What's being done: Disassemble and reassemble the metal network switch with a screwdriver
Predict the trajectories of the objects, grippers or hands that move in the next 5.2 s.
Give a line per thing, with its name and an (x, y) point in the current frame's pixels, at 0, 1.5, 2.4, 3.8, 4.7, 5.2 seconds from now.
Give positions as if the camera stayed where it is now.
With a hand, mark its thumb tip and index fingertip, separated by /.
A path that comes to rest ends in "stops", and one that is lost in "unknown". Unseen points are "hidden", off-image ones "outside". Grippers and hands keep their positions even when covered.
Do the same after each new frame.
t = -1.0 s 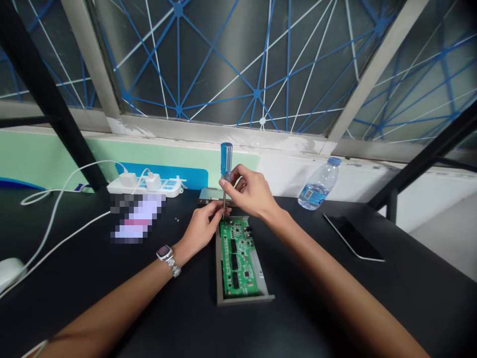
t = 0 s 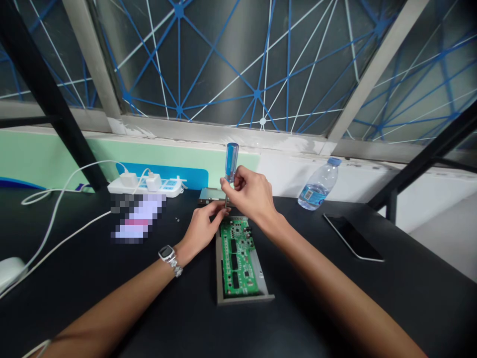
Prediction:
right hand: (225, 181)/(237, 188) (227, 182)/(234, 182) (227, 179)/(238, 184) (227, 181)/(229, 184) (224, 197)/(227, 196) (226, 194)/(222, 193)

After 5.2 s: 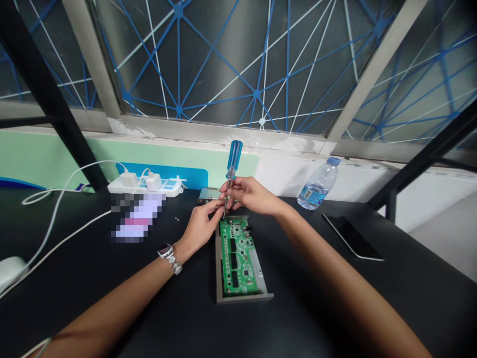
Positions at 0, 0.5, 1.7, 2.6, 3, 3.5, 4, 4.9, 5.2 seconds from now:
right hand: (225, 193)/(221, 193) (223, 194)/(230, 196) (224, 193)/(229, 193) (219, 195)/(221, 195) (227, 197)/(227, 195) (217, 198)/(218, 196) (223, 196)/(227, 195) stops

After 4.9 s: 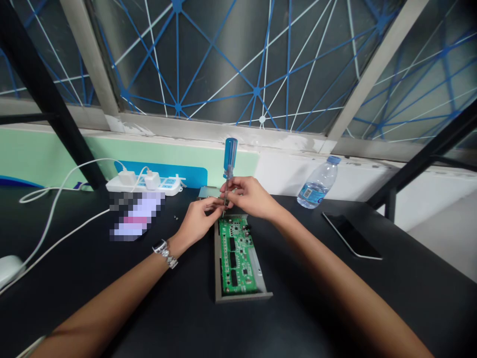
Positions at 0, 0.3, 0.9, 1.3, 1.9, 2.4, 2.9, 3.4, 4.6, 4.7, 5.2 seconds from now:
blue-handled screwdriver: (229, 172) (230, 173) (268, 181) (284, 208) (277, 217) (272, 218) (271, 218) (268, 218) stops
small metal screw: hidden hidden (228, 227) (233, 225) (231, 225) (227, 225) (224, 226) (221, 218) hidden hidden hidden
left hand: (226, 208)/(229, 206) (225, 208)/(227, 207) (214, 214)/(218, 212) (218, 230)/(222, 226) (221, 227)/(223, 229) (223, 227)/(225, 226) (221, 226)/(223, 229) (215, 220)/(218, 221) (179, 220)/(181, 218) (179, 220)/(182, 219) (181, 225)/(185, 225)
right hand: (225, 197)/(224, 195) (222, 196)/(225, 200) (249, 191)/(248, 199) (258, 216)/(269, 214) (255, 219)/(266, 218) (256, 219)/(265, 218) (256, 219)/(264, 218) (256, 215)/(257, 222) (250, 221)/(254, 223) stops

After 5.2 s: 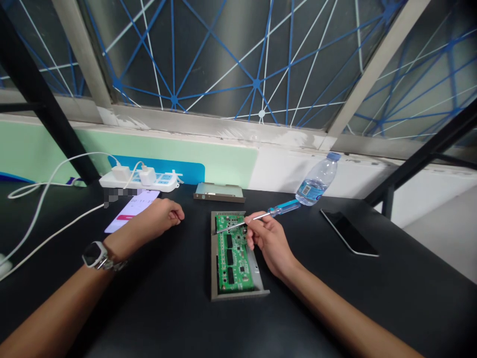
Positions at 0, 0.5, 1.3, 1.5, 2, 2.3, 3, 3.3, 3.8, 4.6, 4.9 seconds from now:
blue-handled screwdriver: (265, 215) (266, 214) (293, 202) (304, 199) (310, 195) (283, 189) (234, 166) stops
metal switch chassis with green circuit board: (236, 254) (236, 254) (246, 258) (238, 255) (233, 262) (232, 258) (229, 249) stops
left hand: (176, 221)/(181, 222) (179, 219)/(183, 216) (228, 275)/(218, 250) (251, 272)/(242, 259) (230, 214)/(229, 215) (224, 212)/(228, 214) (225, 203)/(235, 200) (225, 203)/(234, 200) (225, 204)/(233, 200) (225, 205)/(228, 204) (226, 205)/(228, 204)
right hand: (246, 218)/(251, 220) (249, 216)/(252, 220) (275, 200)/(279, 206) (285, 195)/(289, 201) (288, 194)/(287, 201) (264, 196)/(263, 204) (225, 180)/(227, 188) (226, 181)/(228, 189) (227, 181)/(228, 188) (226, 170)/(235, 176) (227, 169)/(237, 175)

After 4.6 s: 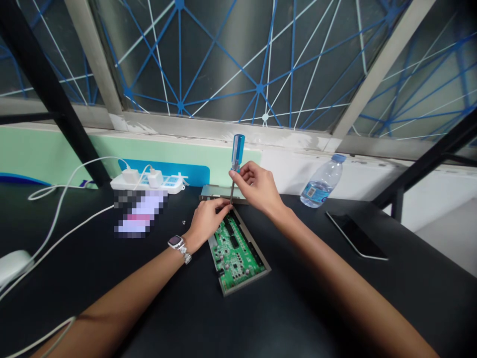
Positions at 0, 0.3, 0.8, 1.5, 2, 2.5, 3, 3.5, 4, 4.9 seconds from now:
metal switch chassis with green circuit board: (234, 251) (234, 250) (238, 257) (238, 257) (241, 258) (240, 257) (241, 257) stops
left hand: (231, 206)/(233, 206) (231, 207)/(233, 206) (233, 210)/(235, 210) (224, 212)/(235, 208) (227, 212)/(237, 208) (222, 211)/(237, 211) (223, 211)/(236, 211) (228, 212)/(236, 207) (231, 209)/(236, 209) (236, 218)/(234, 211)

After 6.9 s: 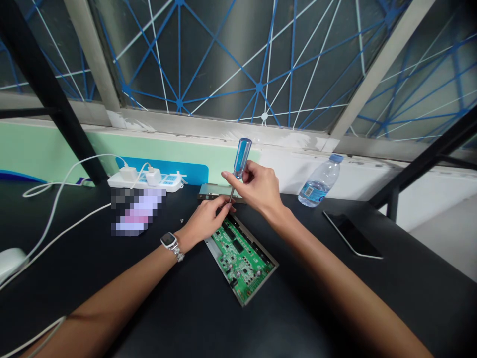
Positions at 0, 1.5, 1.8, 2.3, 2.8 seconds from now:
right hand: (226, 173)/(246, 183) (232, 176)/(236, 179) (232, 177)/(237, 181) (226, 175)/(243, 186) (229, 176)/(241, 184)

